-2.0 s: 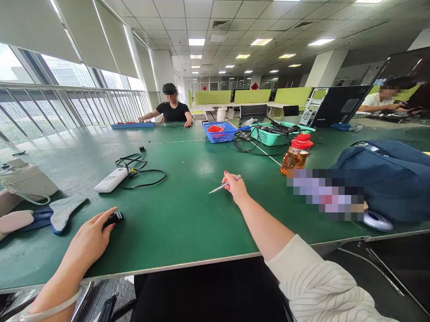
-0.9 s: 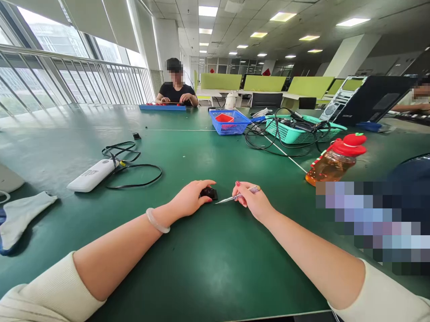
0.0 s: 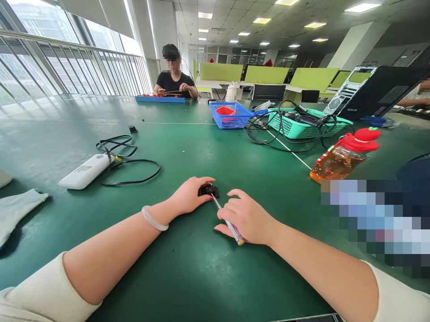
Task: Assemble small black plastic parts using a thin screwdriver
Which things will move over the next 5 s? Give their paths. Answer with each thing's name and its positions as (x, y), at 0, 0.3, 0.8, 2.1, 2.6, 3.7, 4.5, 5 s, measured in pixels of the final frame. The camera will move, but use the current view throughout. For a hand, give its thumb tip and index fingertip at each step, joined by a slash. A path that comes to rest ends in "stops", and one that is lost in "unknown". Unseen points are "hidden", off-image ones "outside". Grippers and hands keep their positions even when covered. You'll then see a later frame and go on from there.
thin silver screwdriver: (228, 222) (230, 220) (231, 218) (240, 197) (241, 201) (235, 211) (247, 192) (232, 186)
left hand: (211, 196)/(214, 181) (211, 196)/(214, 183) (212, 196)/(214, 188) (212, 198)/(216, 185) (211, 199)/(215, 185) (213, 200)/(217, 186) (201, 181)/(204, 168) (218, 202)/(221, 189)
right hand: (216, 224)/(223, 221) (218, 217)/(225, 220) (220, 215)/(227, 219) (229, 195)/(232, 200) (229, 197)/(232, 207) (225, 213)/(227, 217) (238, 189)/(237, 194) (227, 188)/(223, 184)

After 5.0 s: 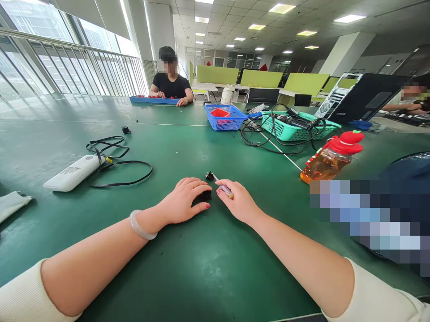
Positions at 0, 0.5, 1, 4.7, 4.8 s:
black plastic switch housing: (204, 196) (196, 190) (203, 208) hidden hidden
left hand: (209, 204)/(213, 191) (200, 198)/(205, 177) (208, 214)/(215, 208) unknown
right hand: (219, 190)/(215, 185) (222, 190)/(216, 188) (227, 185)/(222, 185) (223, 189)/(219, 190) (223, 189)/(218, 190)

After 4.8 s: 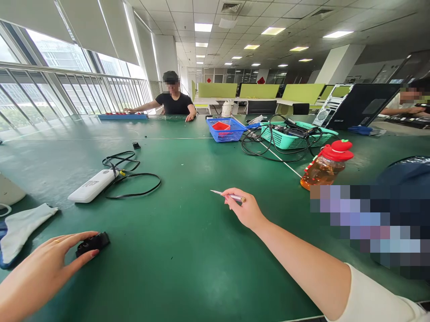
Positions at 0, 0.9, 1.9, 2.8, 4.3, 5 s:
thin silver screwdriver: (228, 195) (220, 207) (215, 222) (216, 219) (224, 203) (225, 206)
black plastic switch housing: (91, 244) (201, 191) (205, 193) stops
left hand: (92, 247)/(94, 235) (206, 196)/(208, 189) (206, 198)/(210, 189) stops
right hand: (226, 197)/(222, 198) (218, 209)/(213, 209) (213, 221)/(213, 225) (213, 218)/(211, 218) (217, 203)/(216, 207) (219, 207)/(216, 209)

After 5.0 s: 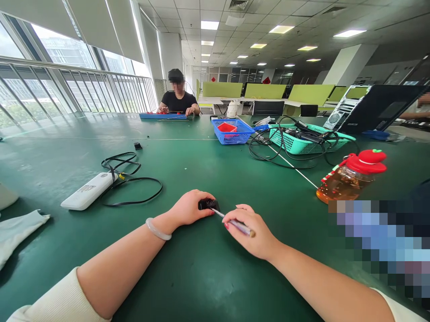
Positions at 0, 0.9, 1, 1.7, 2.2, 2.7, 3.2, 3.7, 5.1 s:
thin silver screwdriver: (234, 223) (233, 228) (233, 227) (239, 217) (244, 209) (242, 216) (239, 221) (242, 212) (242, 220)
left hand: (214, 212)/(216, 202) (214, 213)/(216, 201) (214, 213)/(215, 201) (214, 214)/(214, 200) (214, 214)/(218, 201) (214, 215)/(216, 202) (214, 219)/(217, 206) (209, 221)/(218, 209) (214, 220)/(218, 207)
right hand: (227, 223)/(224, 225) (229, 226)/(224, 229) (230, 226)/(224, 229) (233, 216)/(230, 220) (237, 206)/(236, 212) (233, 210)/(234, 222) (232, 218)/(231, 226) (236, 206)/(235, 216) (234, 218)/(232, 225)

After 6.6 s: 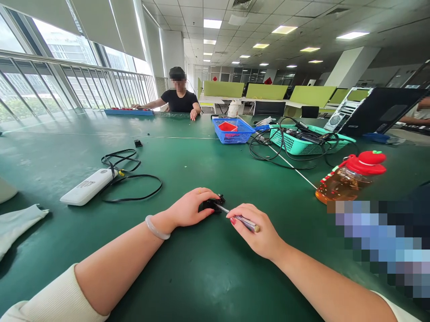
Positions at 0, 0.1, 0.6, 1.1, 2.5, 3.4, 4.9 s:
thin silver screwdriver: (239, 218) (242, 219) (244, 207) (241, 210) (246, 211) stops
black plastic switch housing: (210, 206) (211, 204) (211, 207) (214, 204) (185, 243) (75, 247) (75, 245)
left hand: (213, 211)/(222, 200) (213, 207)/(221, 198) (197, 194)/(205, 191) (220, 207)/(221, 193) (184, 242)/(191, 237) unknown
right hand: (233, 218)/(229, 221) (235, 218)/(231, 222) (239, 205)/(235, 209) (236, 207)/(231, 211) (243, 207)/(236, 214) (240, 209)/(234, 214) (240, 209)/(234, 214)

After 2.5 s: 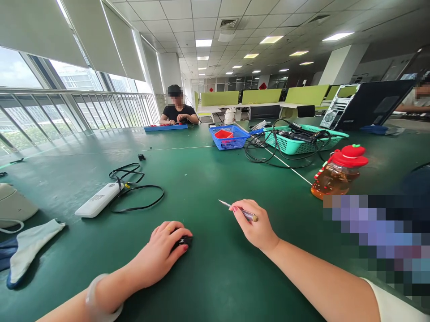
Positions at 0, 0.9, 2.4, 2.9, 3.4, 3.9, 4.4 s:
black plastic switch housing: (183, 241) (91, 249) (90, 250) (92, 249) (96, 246) hidden hidden

